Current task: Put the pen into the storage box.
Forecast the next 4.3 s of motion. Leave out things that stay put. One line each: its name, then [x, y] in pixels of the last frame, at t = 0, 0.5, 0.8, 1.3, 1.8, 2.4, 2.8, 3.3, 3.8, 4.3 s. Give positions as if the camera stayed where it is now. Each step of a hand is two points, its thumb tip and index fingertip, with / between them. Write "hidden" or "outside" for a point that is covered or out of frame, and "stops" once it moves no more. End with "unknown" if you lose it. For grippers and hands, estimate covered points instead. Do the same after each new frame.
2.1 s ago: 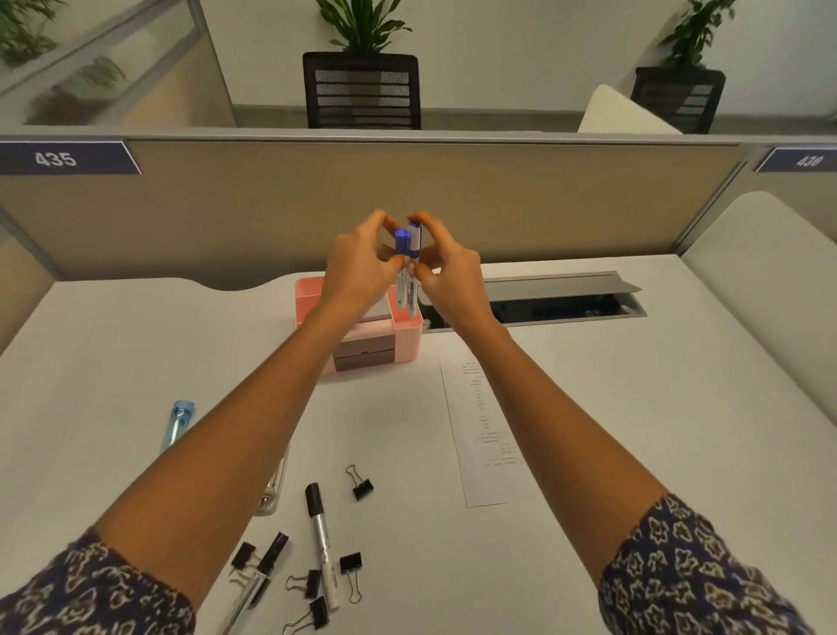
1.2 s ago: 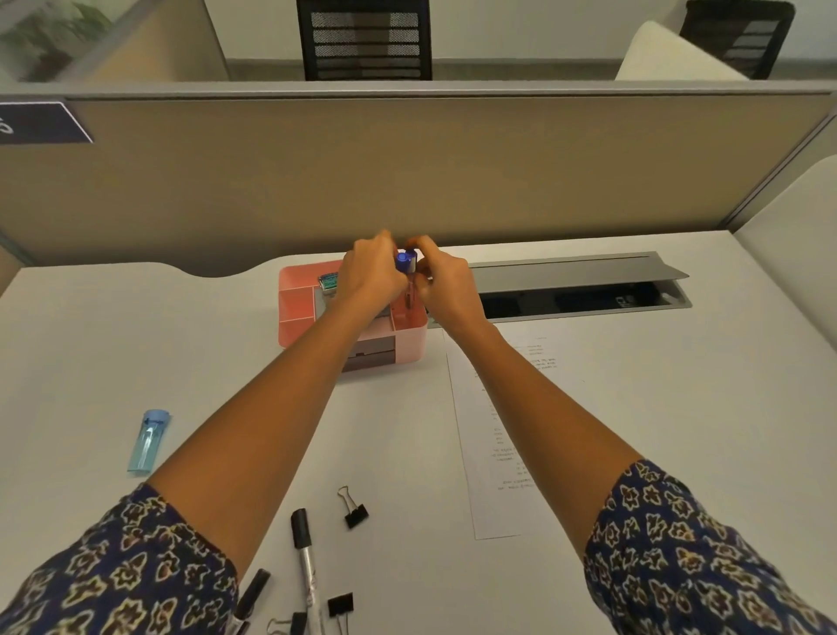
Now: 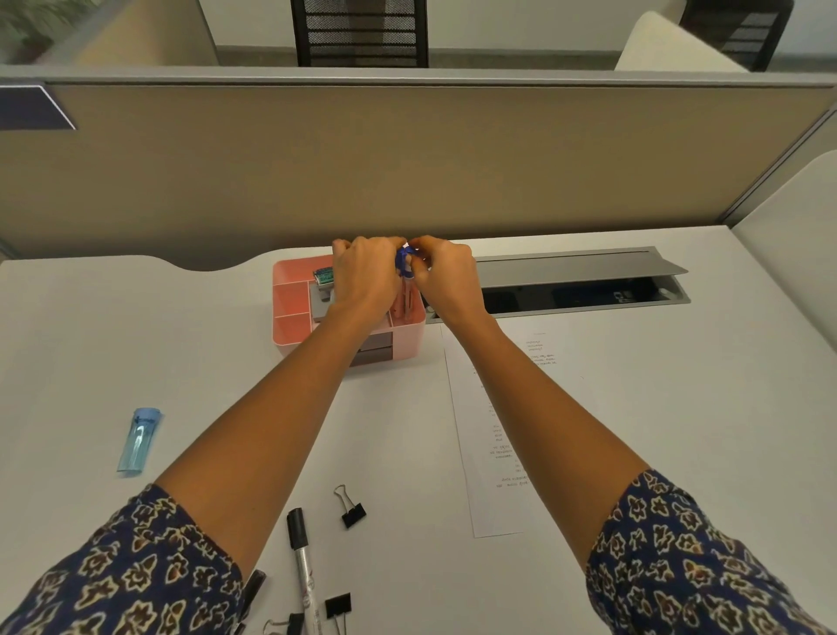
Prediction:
black-capped marker: [251, 592] [251, 592] [251, 592] [251, 592] [256, 609] [287, 516] [304, 476] [370, 320] [389, 257] [390, 260]
black-capped marker: [305, 571] [305, 571] [305, 571] [305, 571] [305, 571] [320, 582] [333, 527] [387, 355] [410, 268] [409, 278]
left hand: [402, 257]/[399, 245] [388, 263]/[382, 231] [362, 259]/[350, 230] [192, 411]/[192, 399] [247, 613]/[214, 576] [263, 564]/[251, 541] [293, 489]/[276, 462] [361, 296]/[350, 265] [386, 231]/[381, 211] [394, 262]/[382, 237]
right hand: [409, 251]/[410, 245] [408, 255]/[418, 229] [409, 253]/[421, 227] [280, 380]/[287, 351] [271, 531]/[304, 493] [292, 535]/[306, 512] [306, 479]/[324, 449] [382, 301]/[398, 278] [411, 241]/[421, 223] [406, 269]/[415, 252]

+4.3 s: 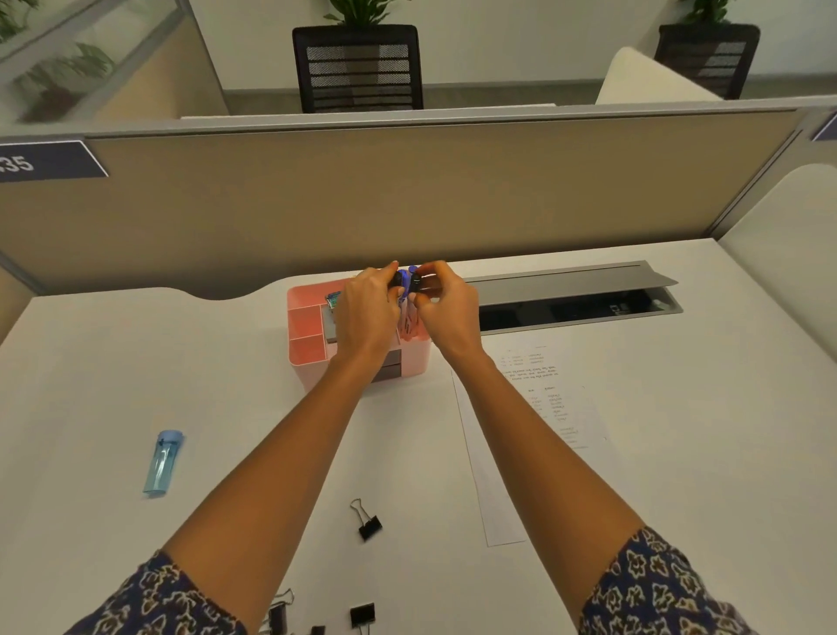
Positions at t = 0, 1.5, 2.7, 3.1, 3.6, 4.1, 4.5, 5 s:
blue-capped marker: outside outside outside outside outside [233, 532] [344, 390] [402, 283]
red-capped marker: outside outside outside outside outside [255, 586] [361, 430] [415, 291]
left hand: [401, 284]/[389, 262] [392, 293]/[377, 264] [150, 585]/[118, 560] outside outside [243, 544]/[221, 532] [355, 402]/[331, 385] [406, 278]/[394, 264]
right hand: [413, 290]/[420, 275] [409, 294]/[426, 272] [191, 586]/[210, 548] outside/[154, 628] outside/[194, 627] [242, 527]/[251, 511] [349, 391]/[356, 375] [413, 266]/[414, 253]

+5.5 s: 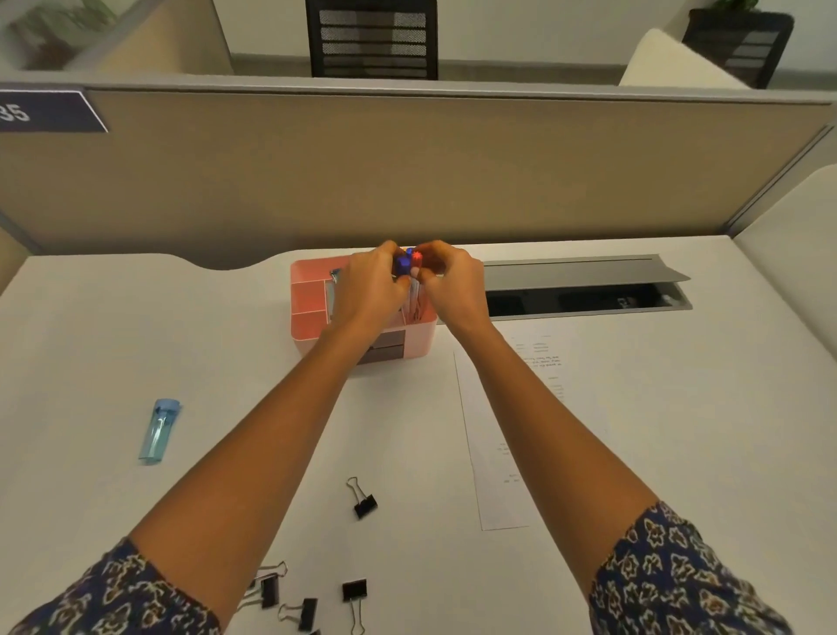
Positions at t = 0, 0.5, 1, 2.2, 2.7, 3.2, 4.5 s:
black-capped white marker: outside outside outside outside outside outside [425, 278]
left hand: [411, 271]/[397, 253] [411, 274]/[394, 257] [406, 276]/[393, 248] [231, 410]/[214, 417] [202, 546]/[175, 576] [196, 575]/[192, 583] [427, 235]/[422, 237]
right hand: [414, 264]/[416, 254] [413, 272]/[421, 257] [409, 274]/[423, 256] [324, 405]/[328, 396] [220, 537]/[225, 529] [190, 572]/[206, 542] [435, 245]/[434, 230]

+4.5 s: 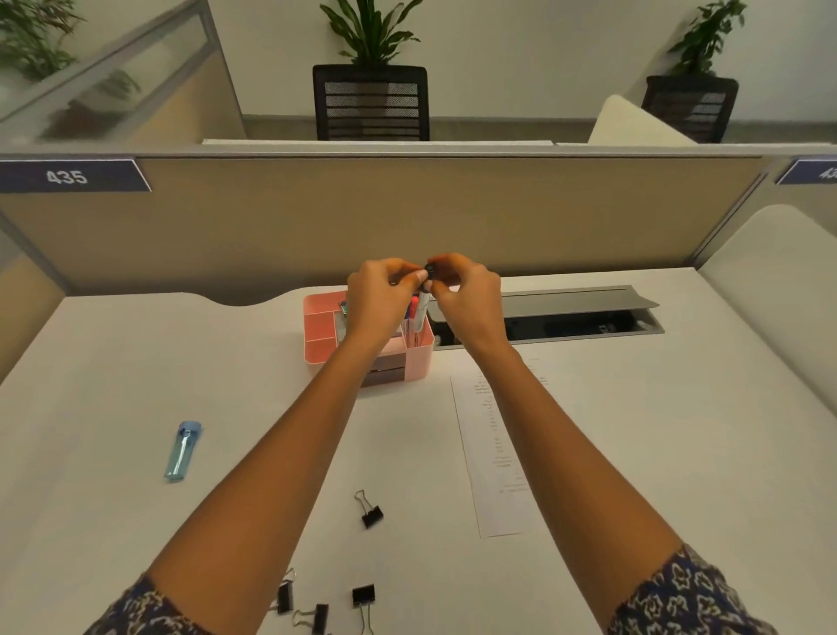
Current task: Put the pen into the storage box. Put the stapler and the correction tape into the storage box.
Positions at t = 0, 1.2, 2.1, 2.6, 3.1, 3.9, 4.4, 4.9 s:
black-capped white marker: [422, 301] [423, 317] [398, 336] stops
grey metal stapler / hole punch: [266, 493] [266, 493] [266, 493] [266, 493] [260, 481] [311, 267] [319, 278] [319, 297]
left hand: [423, 270]/[419, 272] [404, 305]/[395, 307] [236, 434]/[226, 439] [226, 472]/[213, 489] [262, 473]/[258, 473] [317, 285]/[299, 250] [321, 291]/[304, 259] [315, 307]/[306, 282]
right hand: [430, 278]/[429, 266] [423, 317]/[436, 310] [342, 407]/[345, 402] [278, 449]/[299, 441] [277, 455]/[292, 443] [330, 245]/[328, 240] [334, 259]/[332, 256] [335, 283]/[335, 283]

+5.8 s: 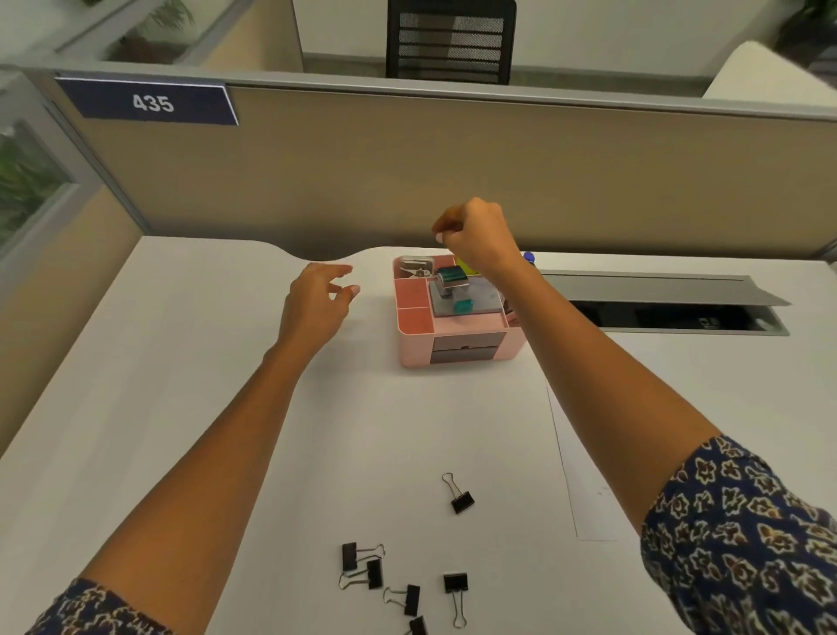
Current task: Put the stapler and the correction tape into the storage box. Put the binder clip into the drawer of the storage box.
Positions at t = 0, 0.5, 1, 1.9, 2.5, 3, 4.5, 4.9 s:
light blue correction tape: [257, 416] [257, 416] [281, 412] [407, 273] hidden hidden [406, 305] [406, 305]
left hand: [350, 287]/[341, 271] [250, 405]/[229, 398] [286, 425]/[271, 405] [408, 270]/[397, 260] [384, 292]/[383, 281] [365, 310]/[365, 298] [407, 321]/[389, 315] [404, 334]/[389, 326]
right hand: [442, 233]/[434, 232] [319, 372]/[322, 364] [290, 412]/[304, 381] [402, 262]/[415, 252] [400, 276]/[408, 268] [393, 291]/[398, 273] [480, 357]/[473, 352] [482, 372]/[477, 367]

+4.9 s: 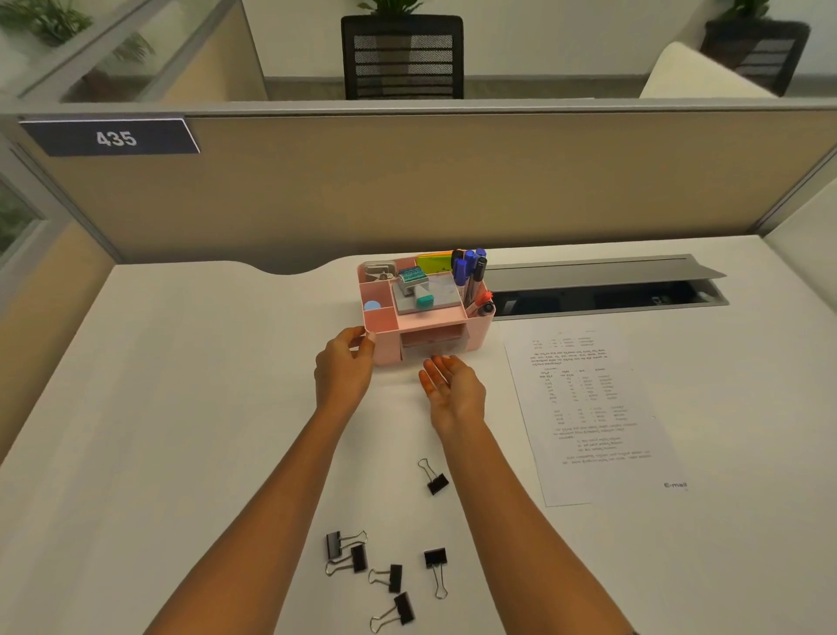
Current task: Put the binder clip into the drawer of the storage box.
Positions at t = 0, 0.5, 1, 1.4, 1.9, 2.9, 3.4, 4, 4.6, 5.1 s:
translucent grey drawer: [433, 342] [437, 361] stops
black binder clip: [435, 481] [435, 481] [424, 486] [422, 493] [457, 362] [448, 356] [448, 356] [448, 356] hidden hidden
black binder clip: [337, 543] [337, 543] [342, 543] [382, 499] [413, 361] [414, 360] [414, 360] [414, 360] hidden hidden
black binder clip: [356, 559] [356, 559] [356, 559] [356, 559] [356, 559] [356, 559] [400, 546] [409, 508] [436, 344] hidden
black binder clip: [435, 562] [435, 562] [435, 562] [435, 562] [435, 562] [435, 562] [435, 556] [444, 502] [468, 366] [439, 346]
left hand: [370, 332]/[357, 327] [395, 455]/[385, 438] [340, 555]/[349, 526] [392, 502]/[379, 485] [421, 363]/[406, 346] [396, 432]/[391, 422] [420, 561]/[404, 517] [420, 507]/[408, 484] [441, 346]/[428, 319] [406, 378]/[398, 353]
right hand: [446, 361]/[443, 358] [435, 409]/[436, 400] [418, 516]/[419, 470] [430, 495]/[421, 468] [453, 366]/[453, 348] [452, 385]/[450, 372] [423, 563]/[437, 531] [440, 506]/[443, 493] [461, 366]/[464, 348] [433, 345]/[432, 326]

